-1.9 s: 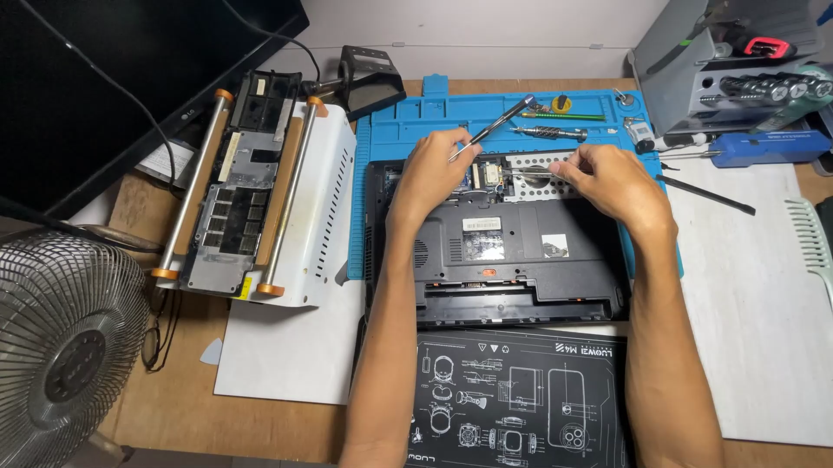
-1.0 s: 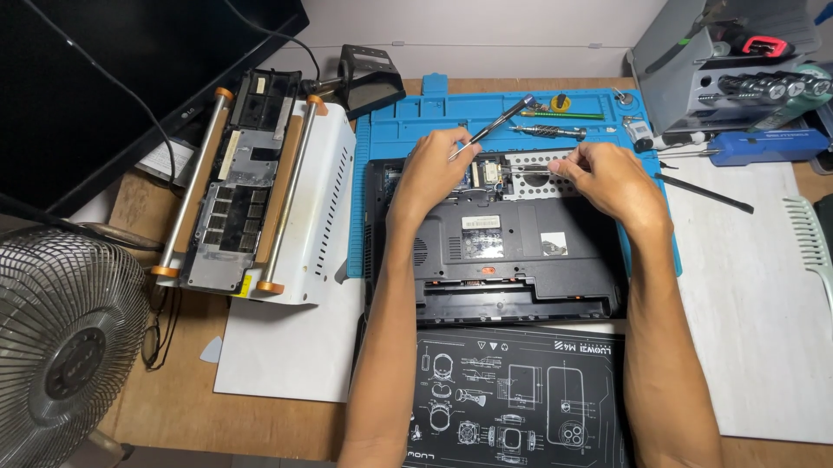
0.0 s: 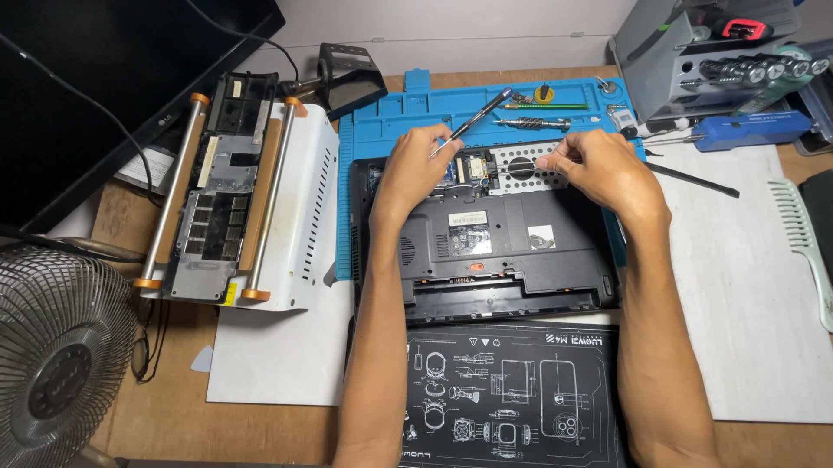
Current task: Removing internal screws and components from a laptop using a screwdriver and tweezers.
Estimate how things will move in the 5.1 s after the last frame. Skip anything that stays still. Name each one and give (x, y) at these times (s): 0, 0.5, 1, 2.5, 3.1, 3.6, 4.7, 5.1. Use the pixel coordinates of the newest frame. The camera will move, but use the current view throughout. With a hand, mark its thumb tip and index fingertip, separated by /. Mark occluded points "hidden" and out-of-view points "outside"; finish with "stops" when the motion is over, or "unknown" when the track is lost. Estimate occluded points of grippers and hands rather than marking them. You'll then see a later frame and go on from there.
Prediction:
black screwdriver with blue cap: (469, 122) (467, 121) (464, 120) (466, 121) (470, 120) (488, 117) (490, 94) (471, 95)
metal tweezers: (523, 168) (516, 167) (511, 170) (517, 161) (653, 128) (630, 211) stops
left hand: (452, 147)/(457, 155) (449, 146)/(457, 155) (448, 147)/(454, 154) (448, 147)/(454, 155) (455, 146)/(460, 153) (472, 138)/(466, 154) (498, 114)/(513, 90) (481, 110)/(491, 76)
right hand: (538, 165)/(557, 179) (535, 165)/(557, 180) (539, 167)/(556, 182) (535, 162)/(551, 180) (642, 162)/(650, 166) (614, 153)/(643, 145) (527, 108)/(538, 79) (533, 102)/(547, 74)

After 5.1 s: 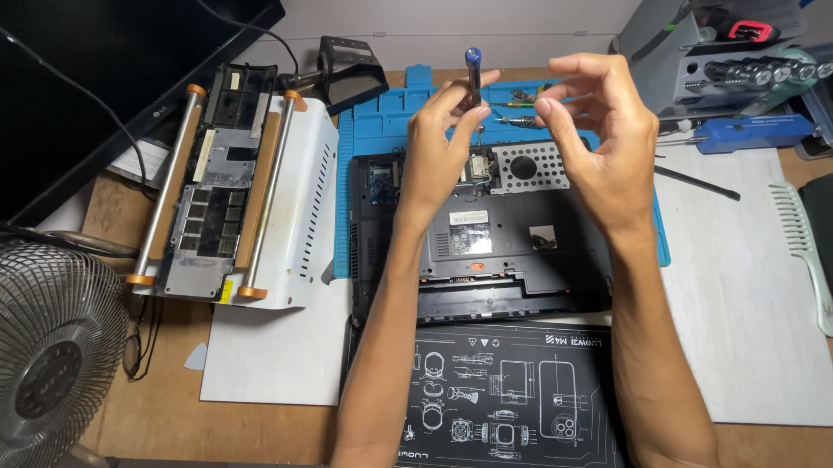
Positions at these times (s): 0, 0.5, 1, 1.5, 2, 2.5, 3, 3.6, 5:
black screwdriver with blue cap: (475, 91) (492, 100) (491, 101) (497, 95) (504, 97) (507, 99) (511, 112) (514, 106) (528, 107)
left hand: (485, 107)/(496, 73) (496, 115)/(512, 82) (494, 117)/(511, 84) (499, 115)/(514, 104) (501, 116)/(522, 106) (524, 116)/(495, 126) (523, 119)/(495, 134) (527, 130)/(519, 129) (519, 155)/(502, 130)
right hand: (540, 100)/(555, 71) (543, 99)/(557, 73) (540, 103)/(548, 75) (537, 108)/(553, 61) (519, 118)/(515, 61) (532, 115)/(517, 59) (512, 120)/(512, 81) (516, 103)/(517, 83) (539, 100)/(535, 79)

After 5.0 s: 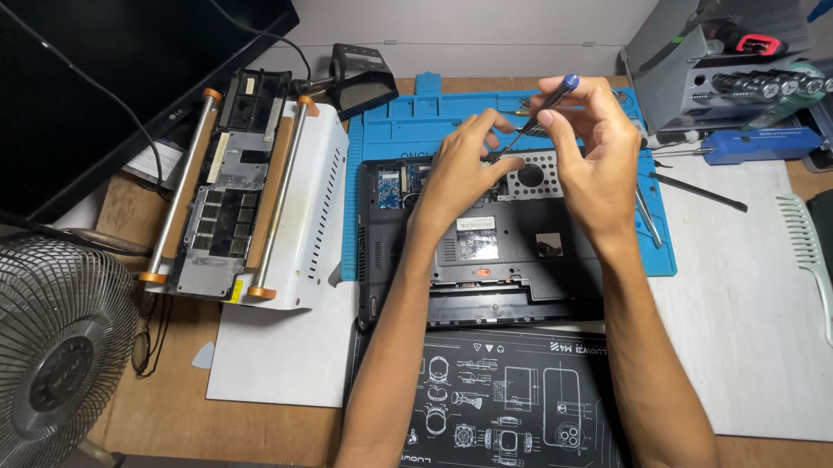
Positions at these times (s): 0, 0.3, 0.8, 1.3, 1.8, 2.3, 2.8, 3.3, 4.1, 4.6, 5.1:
black screwdriver with blue cap: (536, 117) (563, 106) (576, 104) (684, 91) (719, 128) (694, 232) (687, 233) (680, 235) stops
left hand: (525, 163)/(509, 137) (493, 165)/(492, 143) (489, 153)/(485, 159) (392, 122)/(391, 135) (436, 145)/(415, 134) (452, 163)/(437, 153) (464, 157)/(455, 149) (456, 160)/(454, 150) (456, 157)/(455, 161) (460, 166)/(463, 160) (467, 172)/(468, 155)
right hand: (546, 109)/(543, 89) (576, 94)/(576, 74) (588, 89)/(593, 68) (664, 69)/(680, 51) (686, 135)/(696, 123) (675, 208)/(681, 202) (629, 146)/(638, 142) (551, 145)/(554, 125) (562, 147)/(566, 150) (571, 154)/(575, 149) (546, 142)/(545, 120)

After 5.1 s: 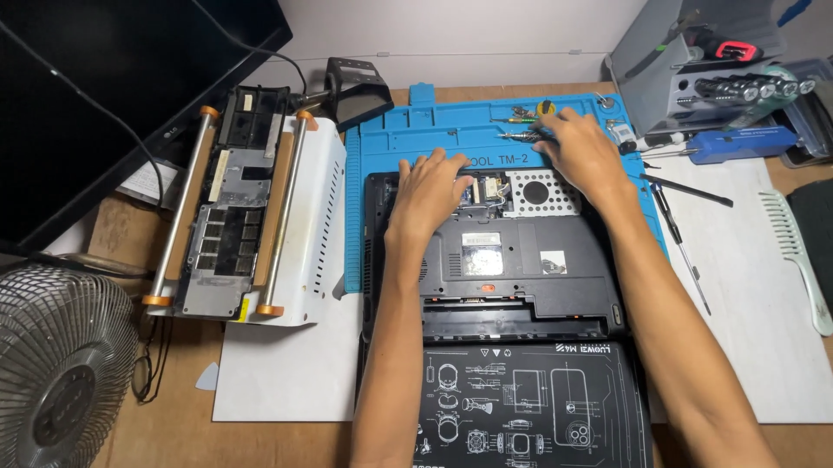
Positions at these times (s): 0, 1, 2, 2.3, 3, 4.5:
silver and black precision screwdriver: (534, 135) (614, 118) (631, 127) (621, 129) (585, 145) (582, 145)
small wireless card with white label: (491, 189) (493, 187) (487, 186) (455, 182) (455, 166) (448, 159)
left hand: (467, 180)/(467, 164) (493, 200)/(485, 179) (489, 199)/(476, 187) (460, 195)/(449, 176) (417, 178)/(425, 179) (477, 173)/(460, 166)
right hand: (542, 149)/(540, 127) (610, 130)/(620, 121) (630, 142)/(640, 129) (621, 144)/(632, 127) (585, 163)/(590, 152) (585, 163)/(589, 150)

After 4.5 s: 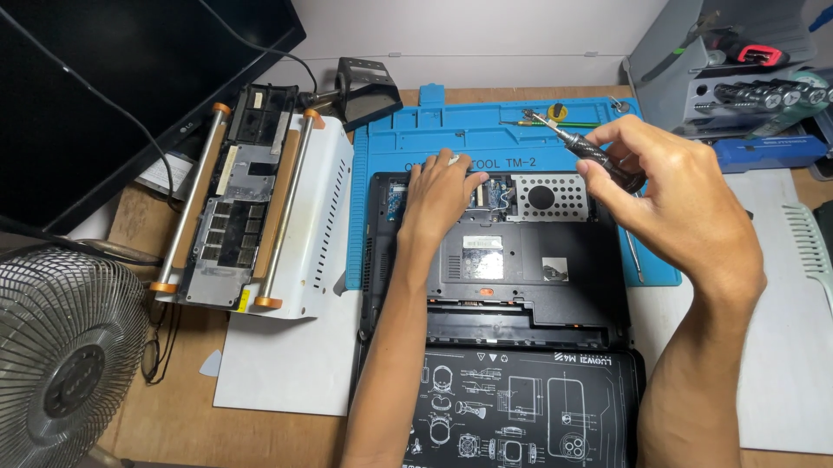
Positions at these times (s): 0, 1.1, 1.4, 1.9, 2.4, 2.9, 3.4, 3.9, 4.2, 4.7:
silver and black precision screwdriver: (587, 149) (608, 151) (618, 148) (625, 146) (631, 144) (629, 144) stops
small wireless card with white label: (454, 160) (464, 159) (467, 159) (470, 161) (432, 128) (433, 141) hidden hidden hidden hidden
left hand: (484, 175)/(468, 167) (476, 171)/(470, 172) (470, 165)/(473, 162) (470, 167)/(474, 167) (419, 148)/(434, 130) (420, 143)/(438, 136) (443, 140)/(428, 114) (435, 141)/(425, 119) (432, 142)/(431, 136) (423, 147)/(431, 140)
right hand: (585, 168)/(591, 154) (601, 167)/(605, 150) (611, 162)/(614, 148) (616, 165)/(619, 145) (624, 162)/(631, 145) stops

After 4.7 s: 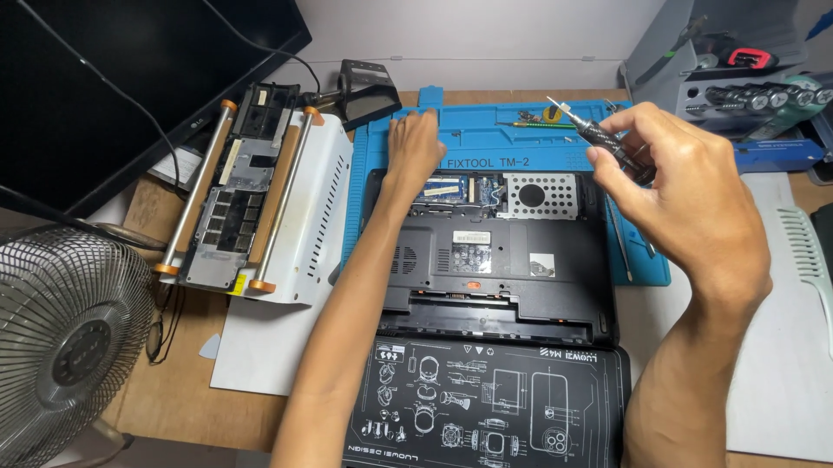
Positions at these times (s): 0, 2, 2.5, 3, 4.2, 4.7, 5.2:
silver and black precision screwdriver: (597, 134) (561, 153) (561, 153) (554, 152) (526, 164) (451, 134) (393, 128)
right hand: (599, 155)/(605, 141) (559, 168)/(564, 156) (560, 170)/(565, 154) (554, 167)/(559, 155) (498, 170)/(521, 167) (498, 162)/(508, 143) (500, 165)/(510, 150)

